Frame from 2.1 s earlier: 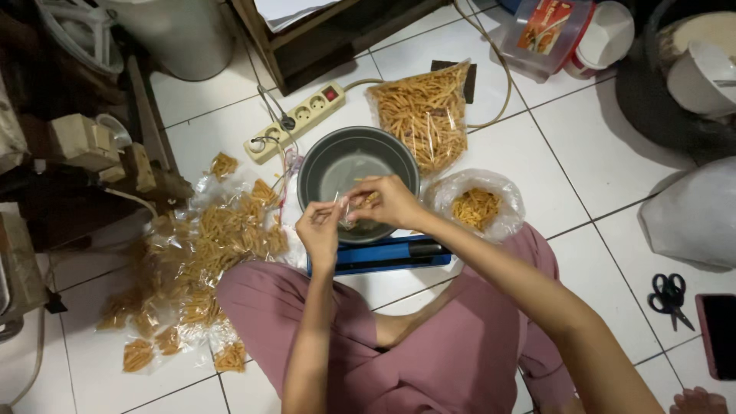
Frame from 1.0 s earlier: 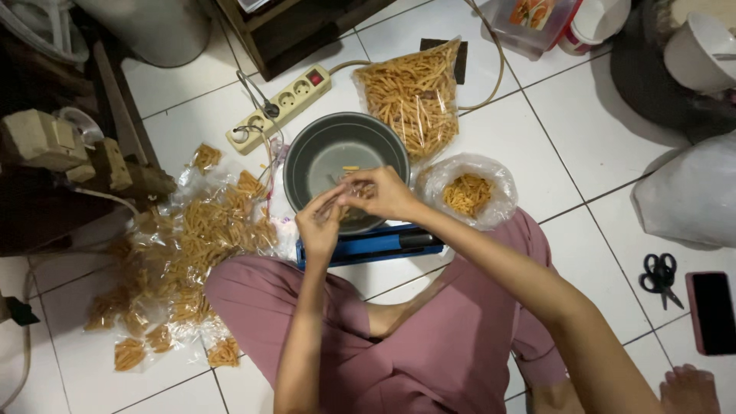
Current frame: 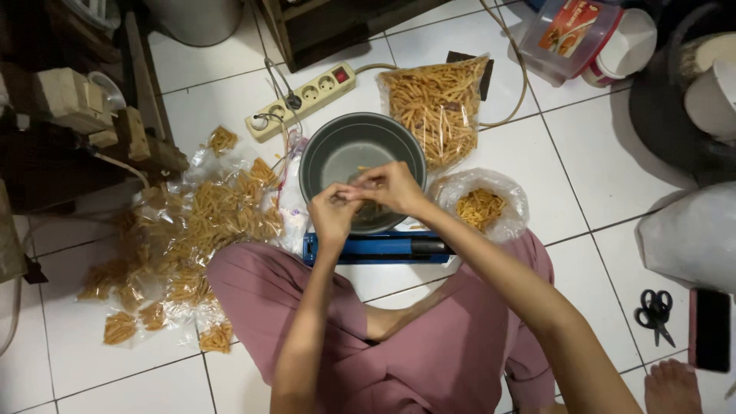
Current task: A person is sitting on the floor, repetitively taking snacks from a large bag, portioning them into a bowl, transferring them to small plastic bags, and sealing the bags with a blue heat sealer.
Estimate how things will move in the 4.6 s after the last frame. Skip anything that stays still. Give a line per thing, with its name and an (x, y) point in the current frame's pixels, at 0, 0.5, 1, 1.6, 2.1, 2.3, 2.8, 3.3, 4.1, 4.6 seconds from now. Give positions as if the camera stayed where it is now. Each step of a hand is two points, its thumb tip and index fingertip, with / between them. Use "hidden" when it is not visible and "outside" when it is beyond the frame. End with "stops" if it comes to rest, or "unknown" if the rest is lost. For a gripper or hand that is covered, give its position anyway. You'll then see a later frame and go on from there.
small clear plastic bag: (351, 194) (351, 192) (356, 181) (362, 188) (354, 195) (349, 199) (312, 204) (319, 196) (349, 190) (342, 187)
pinch of yellow snack sticks: hidden hidden hidden hidden hidden hidden hidden (369, 178) (348, 155) (347, 166)
left hand: (361, 198)/(356, 188) (354, 192)/(351, 185) (348, 188)/(349, 187) (356, 195)/(354, 177) (369, 203)/(364, 184) (368, 207)/(360, 188) (320, 205)/(315, 199) (327, 203)/(322, 200) (360, 200)/(355, 188) (356, 185)/(352, 178)
right hand: (350, 196)/(352, 186) (357, 186)/(360, 180) (368, 174)/(364, 164) (365, 191)/(363, 161) (362, 198)/(360, 193) (353, 198)/(351, 196) (357, 204)/(342, 186) (369, 189)/(363, 180) (354, 156)/(356, 143) (352, 169)/(350, 159)

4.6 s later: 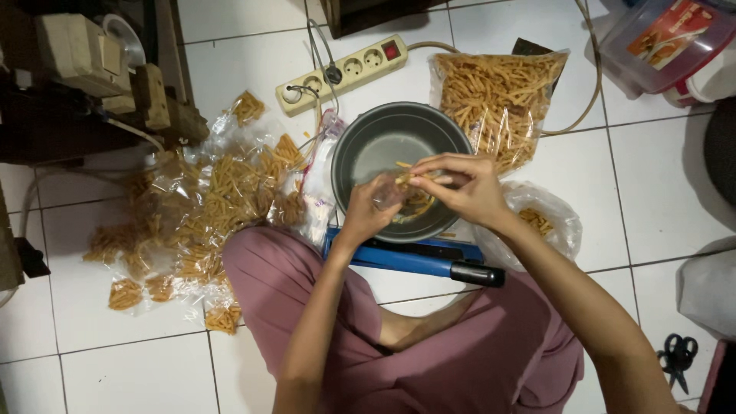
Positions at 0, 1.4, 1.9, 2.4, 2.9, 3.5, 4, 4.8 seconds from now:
small clear plastic bag: (389, 194) (395, 196) (389, 196) (368, 194) (372, 194) (385, 196) (373, 196) (387, 198)
left hand: (404, 195)/(402, 187) (411, 199)/(413, 187) (417, 198)/(412, 194) (384, 196)/(376, 195) (386, 200)/(381, 195) (403, 199)/(397, 192) (389, 199)/(382, 198) (398, 205)/(401, 191)
right hand: (411, 184)/(411, 172) (407, 191)/(404, 181) (398, 189)/(397, 184) (396, 180)/(395, 163) (416, 178)/(413, 172) (399, 187)/(397, 182) (404, 191)/(399, 174) (400, 193)/(394, 181)

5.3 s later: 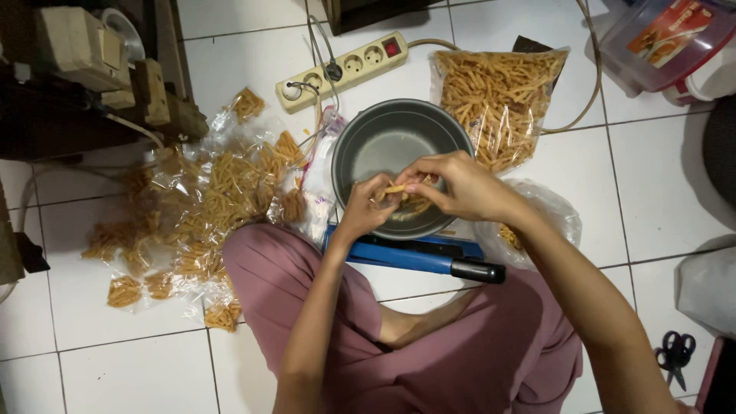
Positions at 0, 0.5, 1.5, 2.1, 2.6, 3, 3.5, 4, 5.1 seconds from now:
small clear plastic bag: (386, 195) (395, 198) (392, 197) (397, 181) (392, 193) (393, 189) (399, 187) (406, 197) (406, 194)
left hand: (396, 199)/(395, 192) (407, 201)/(406, 193) (414, 214)/(408, 165) (389, 183)/(388, 194) (418, 215)/(400, 170) (408, 193)/(404, 179) (407, 194)/(406, 193) (418, 218)/(409, 199) (417, 193)/(414, 205)
right hand: (409, 194)/(403, 186) (412, 193)/(415, 196) (415, 196)/(419, 192) (427, 177)/(427, 179) (419, 189)/(411, 191) (415, 182)/(423, 184) (416, 173)/(426, 179) (434, 192)/(429, 188) (419, 183)/(429, 179)

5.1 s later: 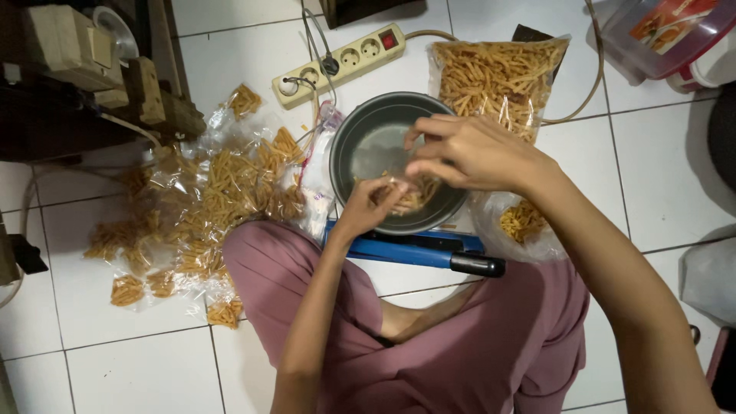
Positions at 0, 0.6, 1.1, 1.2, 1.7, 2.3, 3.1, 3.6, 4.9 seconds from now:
small clear plastic bag: (401, 187) (393, 186) (386, 187) (387, 187) (396, 186) (396, 190) (383, 187) (384, 186) (392, 194)
single yellow snack stick: hidden hidden hidden hidden (433, 158) (419, 175) hidden hidden hidden
left hand: (413, 186)/(410, 198) (399, 193)/(392, 184) (384, 193)/(375, 182) (384, 197)/(375, 183) (392, 203)/(385, 185) (401, 203)/(395, 184) (389, 195)/(382, 172) (391, 199)/(386, 179) (394, 206)/(388, 184)
right hand: (414, 176)/(425, 172) (409, 174)/(413, 162) (414, 183)/(414, 167) (416, 179)/(418, 170) (445, 141)/(445, 139) (420, 182)/(419, 177) (404, 189)/(406, 167) (413, 183)/(410, 171) (407, 196)/(419, 190)

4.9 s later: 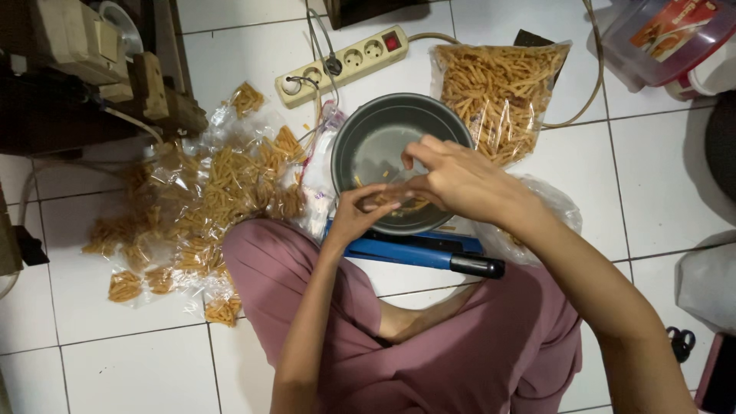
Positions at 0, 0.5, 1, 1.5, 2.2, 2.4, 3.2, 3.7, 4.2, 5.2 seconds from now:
small clear plastic bag: (393, 195) (391, 192) (381, 185) (382, 185) (390, 194) (389, 195) (381, 191) (375, 186) (388, 194) (394, 197)
left hand: (395, 207)/(390, 185) (401, 204)/(395, 179) (390, 198)/(378, 179) (390, 199)/(381, 180) (409, 213)/(403, 190) (410, 211)/(401, 188) (387, 200)/(378, 187) (382, 199)/(368, 180) (395, 211)/(385, 189) (401, 216)/(390, 193)
right hand: (410, 196)/(422, 191) (415, 193)/(424, 187) (428, 202)/(423, 185) (426, 180)/(426, 170) (407, 174)/(405, 161) (405, 184)/(410, 178) (424, 144)/(422, 137) (419, 190)/(419, 189) (436, 182)/(431, 181) (420, 189)/(411, 183)

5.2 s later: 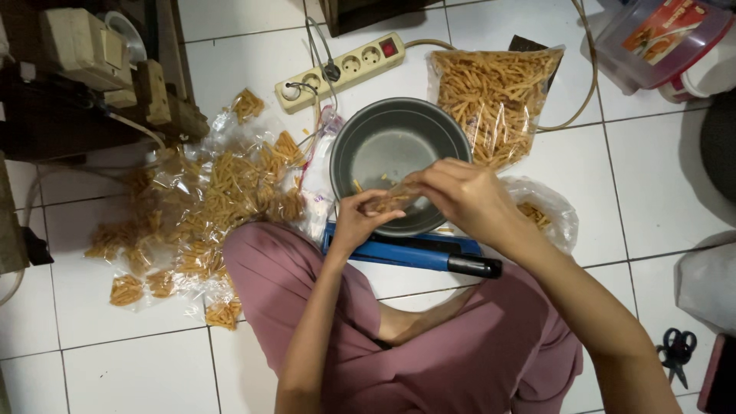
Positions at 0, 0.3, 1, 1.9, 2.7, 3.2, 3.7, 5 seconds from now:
small clear plastic bag: (392, 199) (388, 201) (376, 193) (389, 196) (393, 197) (392, 197) (393, 195) (388, 200)
left hand: (399, 218)/(388, 196) (408, 217)/(398, 194) (382, 200)/(374, 184) (395, 216)/(386, 192) (414, 212)/(408, 190) (406, 208)/(402, 189) (410, 204)/(400, 185) (402, 212)/(396, 189)
right hand: (416, 189)/(408, 184) (412, 196)/(395, 187) (421, 196)/(420, 188) (451, 183)/(441, 182) (417, 197)/(425, 199) (419, 195)/(424, 201) (414, 188)/(415, 185) (404, 212)/(386, 181)

